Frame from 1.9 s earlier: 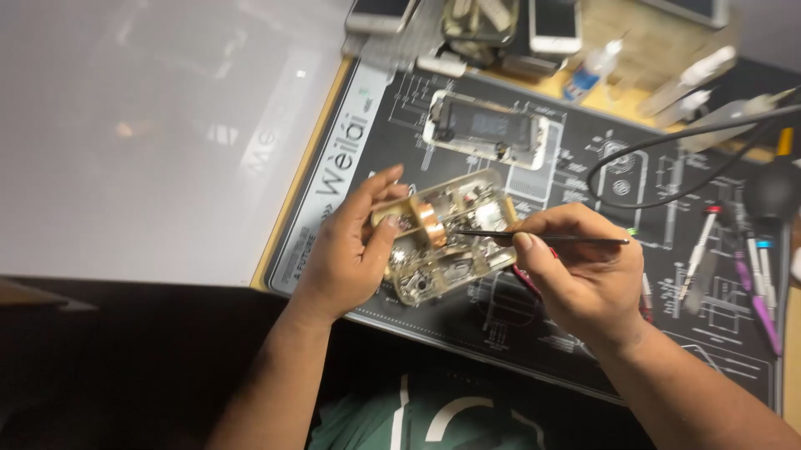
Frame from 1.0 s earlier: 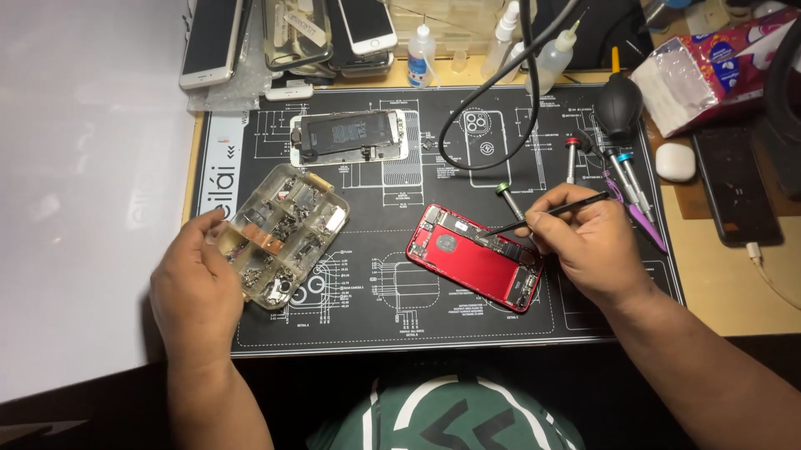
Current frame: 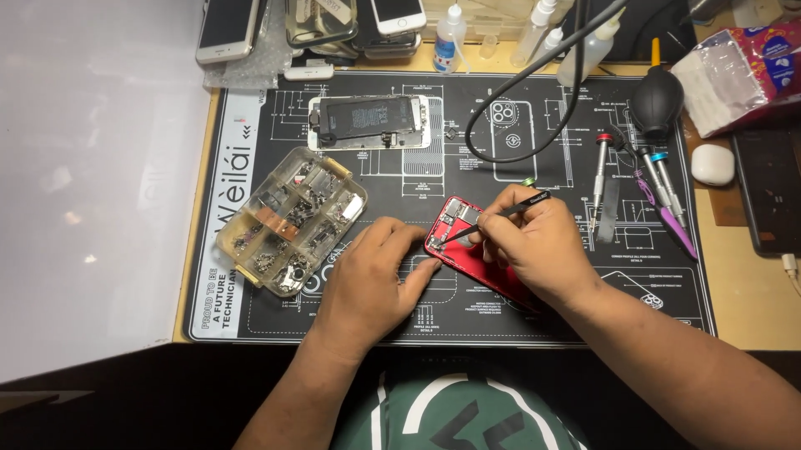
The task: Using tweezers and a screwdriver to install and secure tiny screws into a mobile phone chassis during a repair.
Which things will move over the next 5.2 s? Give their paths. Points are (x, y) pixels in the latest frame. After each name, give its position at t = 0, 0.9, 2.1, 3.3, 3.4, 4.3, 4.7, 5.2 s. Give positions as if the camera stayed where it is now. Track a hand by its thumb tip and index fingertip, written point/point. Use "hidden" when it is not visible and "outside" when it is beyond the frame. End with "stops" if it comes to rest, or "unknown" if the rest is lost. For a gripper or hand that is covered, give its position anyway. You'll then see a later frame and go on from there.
black tweezers: (496, 219) (494, 220) (536, 195) (533, 190) (532, 190) (528, 192) (548, 187) (627, 185)
red phone chassis: (486, 254) (489, 256) (493, 253) (493, 256) (492, 256) (494, 256) (497, 254) (502, 256)
left hand: (436, 262)/(425, 237) (438, 257)/(432, 245) (440, 257)/(431, 242) (443, 215)/(437, 213) (444, 215)/(439, 213) (455, 217)/(457, 214) (451, 215)/(453, 217) (452, 230)/(443, 227)
right hand: (481, 222)/(475, 229) (480, 224)/(476, 228) (519, 198)/(519, 199) (518, 194)/(516, 194) (518, 191)/(515, 192) (513, 193)/(511, 193) (532, 186)/(531, 186) (611, 183)/(614, 178)

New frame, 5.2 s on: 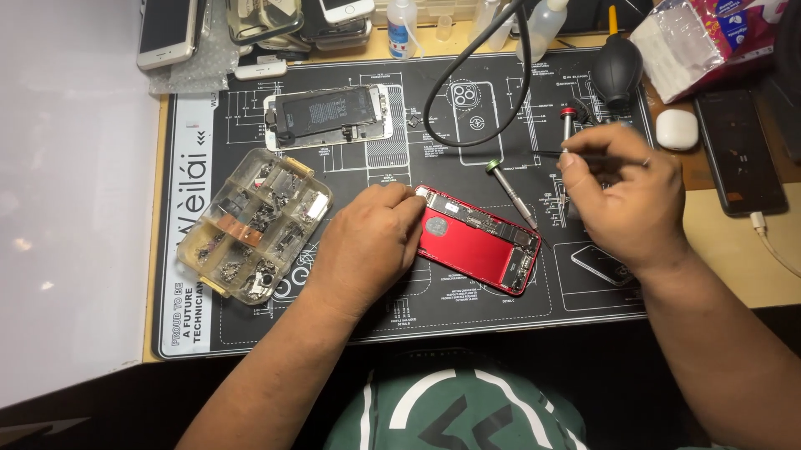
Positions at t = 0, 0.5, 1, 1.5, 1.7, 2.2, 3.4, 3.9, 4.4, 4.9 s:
black tweezers: (588, 157) (567, 158) (544, 158) (519, 159) stops
green-capped screwdriver: (513, 198) (513, 198) (494, 158) (465, 164) (461, 166) (455, 173) (433, 153) (424, 153) stops
left hand: (419, 218)/(410, 217) (399, 220)/(404, 216) (405, 211)/(408, 196) (403, 205)/(404, 197) (402, 204)/(401, 198) (403, 204)/(402, 201) (400, 202)/(401, 200) (399, 209)/(405, 193) (402, 204)/(404, 196) (406, 202)/(402, 202)
right hand: (571, 156)/(573, 151) (525, 199)/(532, 176) (485, 163)/(487, 156) (442, 178)/(448, 167) (436, 179)/(443, 171) (433, 181)/(438, 174) (426, 175)/(427, 125) (433, 158)/(427, 103) (420, 160)/(409, 115) (413, 157)/(414, 116)

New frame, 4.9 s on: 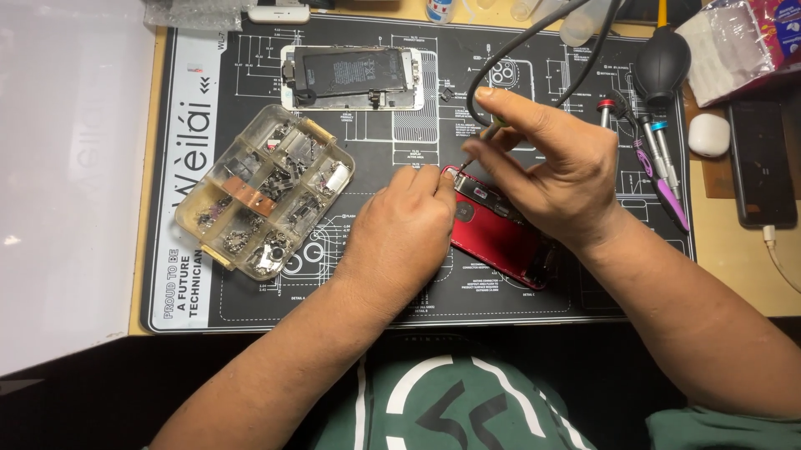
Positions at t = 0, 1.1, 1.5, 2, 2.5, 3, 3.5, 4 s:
green-capped screwdriver: (481, 143) (483, 145) (483, 143) (546, 123) (589, 162) (603, 144) (592, 145) (612, 147)
left hand: (442, 189)/(436, 189) (440, 190)/(439, 184) (439, 192)/(441, 181) (443, 208)/(436, 196) (412, 179)/(422, 156) (404, 199)/(411, 179) (406, 202)/(444, 169) (421, 232)/(437, 179)
right hand: (468, 141)/(484, 95) (471, 150)/(489, 101) (477, 144)/(494, 97) (527, 133)/(600, 71) (593, 177)/(661, 103) (593, 170)/(588, 161) (587, 173)/(582, 161) (599, 171)/(602, 151)

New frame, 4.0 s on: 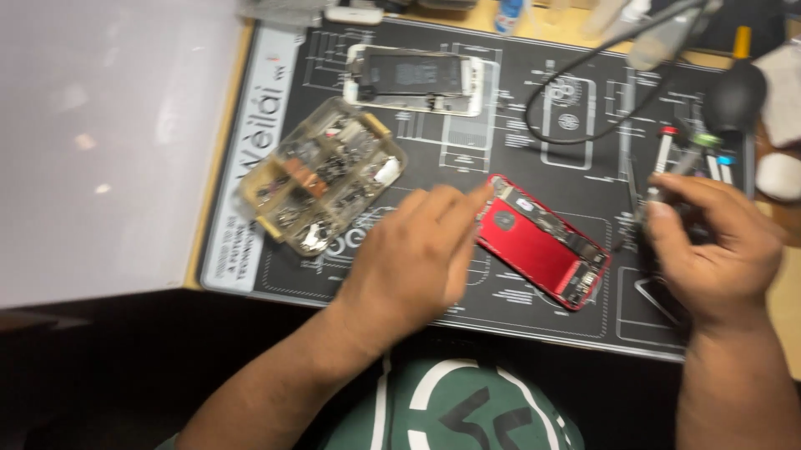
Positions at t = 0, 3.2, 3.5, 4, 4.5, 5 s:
clear plastic parts organizer box: (323, 177) (338, 182) (336, 181) (357, 188) (370, 194) (368, 196)
black tweezers: (633, 194) (633, 194) (633, 194) (643, 222) (448, 285) (311, 268)
green-capped screwdriver: (676, 177) (607, 215) stops
left hand: (468, 236)/(492, 187) (328, 258)/(229, 202) (328, 263)/(248, 177) (358, 264)/(272, 165) (377, 292)/(291, 178) (380, 285)/(291, 184)

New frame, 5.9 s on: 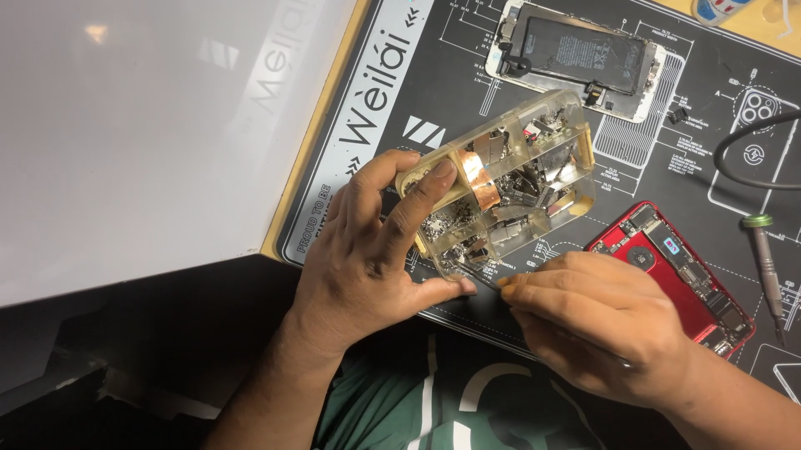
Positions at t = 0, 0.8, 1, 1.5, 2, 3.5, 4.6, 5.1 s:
black tweezers: (546, 315) (545, 317) (547, 304) (550, 322) (539, 313) (552, 299) (549, 305) (565, 303)
right hand: (520, 315)/(510, 297) (516, 314)/(511, 296) (515, 294)/(514, 282) (523, 321)/(515, 304) (512, 313)/(505, 294) (524, 288)/(521, 274) (523, 299)/(521, 287) (534, 293)/(535, 284)

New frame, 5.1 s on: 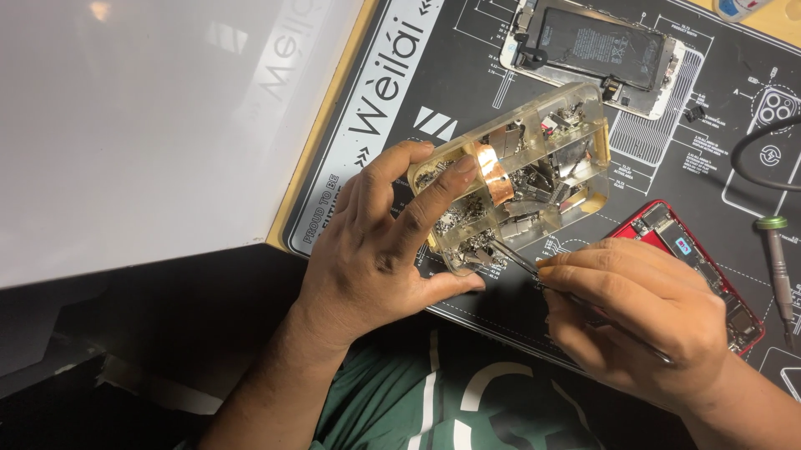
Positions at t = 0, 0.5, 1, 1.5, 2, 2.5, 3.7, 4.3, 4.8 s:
black tweezers: (579, 300) (564, 315) (577, 299) (563, 308) (584, 304) (568, 305) (573, 295) (530, 316) (580, 316)
right hand: (545, 290)/(547, 280) (531, 305)/(529, 296) (543, 286)/(542, 278) (534, 297)/(527, 289) (553, 283)/(553, 285) (534, 293)/(536, 284) (543, 276)/(539, 276) (505, 314)/(499, 295) (546, 299)/(545, 291)

